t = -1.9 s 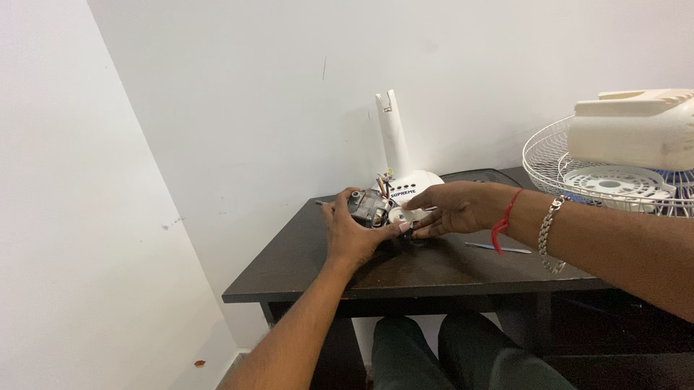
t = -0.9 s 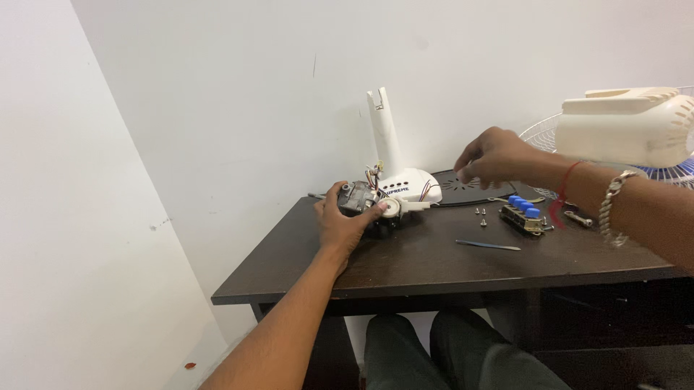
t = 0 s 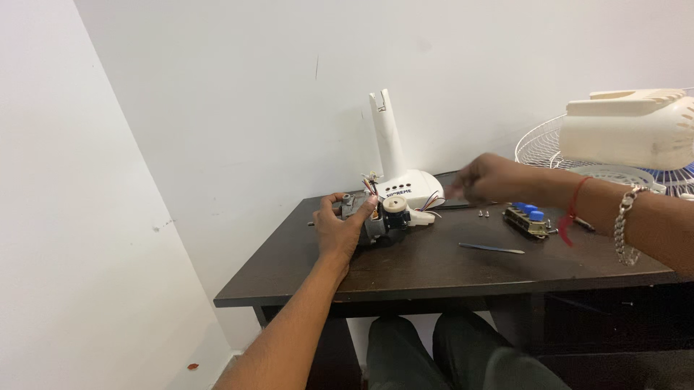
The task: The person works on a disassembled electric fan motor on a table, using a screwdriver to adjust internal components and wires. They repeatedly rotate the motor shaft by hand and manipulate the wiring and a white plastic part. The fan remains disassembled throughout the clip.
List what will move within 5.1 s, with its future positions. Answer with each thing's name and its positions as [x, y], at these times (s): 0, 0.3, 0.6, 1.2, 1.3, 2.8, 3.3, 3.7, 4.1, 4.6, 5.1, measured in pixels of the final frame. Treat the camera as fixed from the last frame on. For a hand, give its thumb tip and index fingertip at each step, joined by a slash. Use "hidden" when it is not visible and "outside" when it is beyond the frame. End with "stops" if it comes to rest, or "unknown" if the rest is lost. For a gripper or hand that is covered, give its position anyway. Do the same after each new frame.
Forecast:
fan motor with white gear wheel: [372, 218] [373, 219] [373, 217] [378, 218] [379, 218] [387, 218] stops
left hand: [375, 201]/[342, 199] [378, 204]/[342, 200] [373, 207]/[352, 197] [381, 209]/[356, 200] [381, 207]/[350, 199] [409, 222]/[390, 211] [409, 218]/[392, 212] [409, 218]/[392, 210] [413, 223]/[398, 214] [416, 225]/[399, 212] [413, 219]/[396, 213]
right hand: [464, 200]/[451, 197] [445, 170]/[438, 175] [426, 192]/[422, 192] [417, 198]/[414, 190] [418, 196]/[415, 190] [402, 196]/[414, 208] [406, 194]/[427, 207] [418, 192]/[428, 204] [447, 182]/[448, 174] [427, 193]/[426, 183] [414, 201]/[407, 184]

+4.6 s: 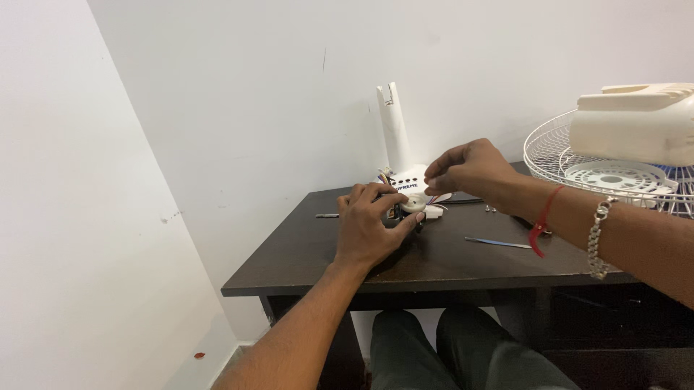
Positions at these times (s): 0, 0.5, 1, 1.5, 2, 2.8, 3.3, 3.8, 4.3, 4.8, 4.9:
left hand: [422, 221]/[404, 207] [419, 214]/[402, 208] [420, 217]/[392, 209] [419, 216]/[393, 198] [415, 215]/[386, 191] [421, 218]/[388, 189] [410, 212]/[386, 187] [421, 216]/[387, 189] [409, 210]/[387, 188] [417, 216]/[392, 191] [416, 217]/[392, 192]
right hand: [433, 188]/[433, 179] [420, 196]/[413, 180] [419, 191]/[410, 182] [423, 190]/[424, 164] [430, 200]/[450, 176] [428, 200]/[448, 178] [431, 199]/[451, 171] [428, 192]/[450, 170] [428, 192]/[443, 158] [418, 195]/[425, 154] [419, 194]/[428, 155]

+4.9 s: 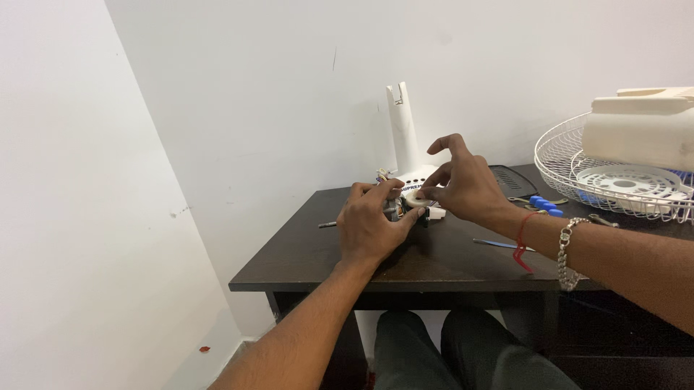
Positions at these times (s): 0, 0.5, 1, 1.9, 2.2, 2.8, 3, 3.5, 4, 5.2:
small metal screw: [419, 196] [420, 197] [417, 197] [417, 197] [417, 197] [417, 197] [423, 201] [426, 202] [439, 206] hidden
left hand: [424, 216]/[400, 191] [421, 215]/[403, 193] [421, 217]/[402, 192] [393, 200]/[369, 179] [376, 200]/[350, 185] [398, 208]/[370, 200] [408, 209]/[374, 199] [420, 224]/[373, 196] [429, 232]/[386, 190] [428, 233]/[389, 191]
right hand: [427, 193]/[436, 154] [425, 202]/[429, 154] [433, 190]/[454, 147] [440, 227]/[448, 226] [436, 243]/[438, 234] [437, 198]/[435, 189] [431, 199]/[433, 193] [436, 202]/[432, 198] [441, 198]/[439, 199] [443, 200]/[449, 193]

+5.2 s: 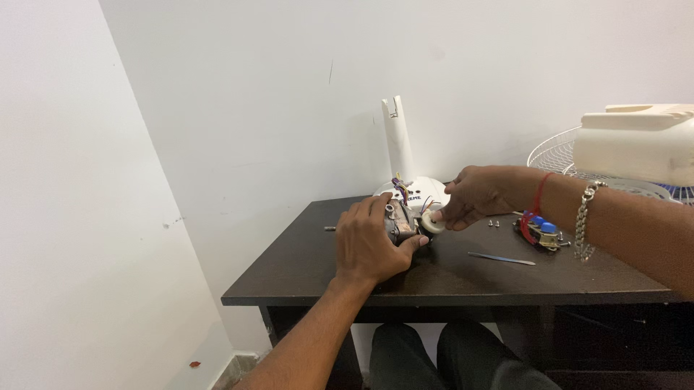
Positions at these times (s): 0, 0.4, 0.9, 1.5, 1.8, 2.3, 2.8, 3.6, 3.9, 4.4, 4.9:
thin blue metal screwdriver tool: [502, 258] [502, 258] [502, 258] [502, 258] [502, 258] [502, 258] [502, 258] [498, 266] [461, 212] [451, 203] [452, 203]
right hand: [440, 210]/[446, 202] [443, 221]/[449, 194] [444, 224]/[442, 215] [442, 222]/[444, 216] [442, 225]/[440, 218] [441, 224]/[442, 220] [437, 226]/[447, 223] [488, 258]/[513, 262] [462, 216]/[458, 208] [457, 197]/[454, 193] [454, 203]/[459, 200]

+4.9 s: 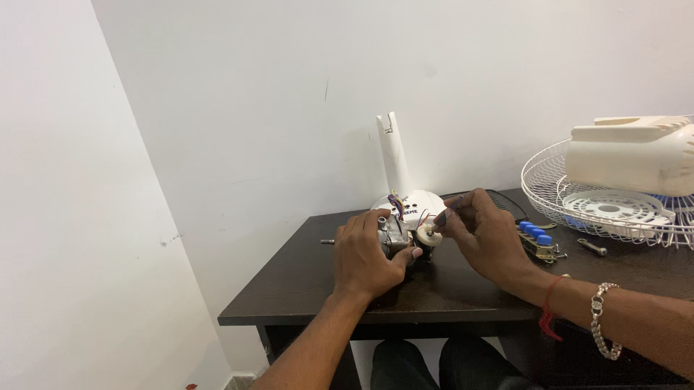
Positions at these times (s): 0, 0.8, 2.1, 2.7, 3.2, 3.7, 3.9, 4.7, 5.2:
thin blue metal screwdriver tool: [446, 214] [446, 215] [433, 221] stops
right hand: [448, 214]/[453, 210] [446, 213]/[453, 217] [436, 218]/[439, 216] [441, 222]/[451, 219] [449, 224]/[444, 224] [439, 230]/[441, 227] [435, 227]/[439, 221] [437, 218]/[423, 217] [442, 213]/[428, 213]

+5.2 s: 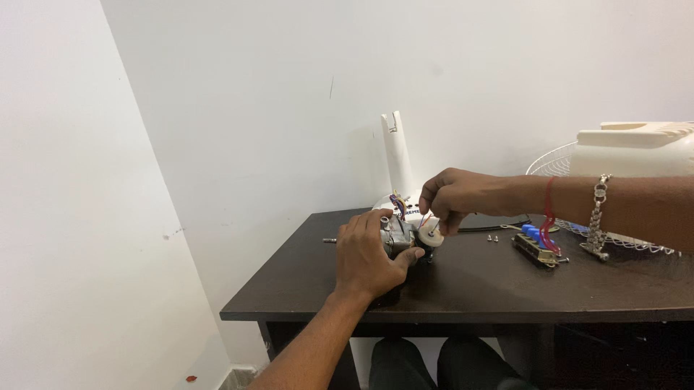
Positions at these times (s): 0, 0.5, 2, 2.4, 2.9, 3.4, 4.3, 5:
thin blue metal screwdriver tool: [437, 225] [433, 209] [441, 218] stops
right hand: [445, 214]/[431, 213] [435, 205]/[426, 210] [446, 194]/[441, 196] [452, 194]/[452, 198] [449, 200]/[458, 203] [447, 193]/[446, 194] [442, 209]/[441, 205] [450, 216]/[454, 213]

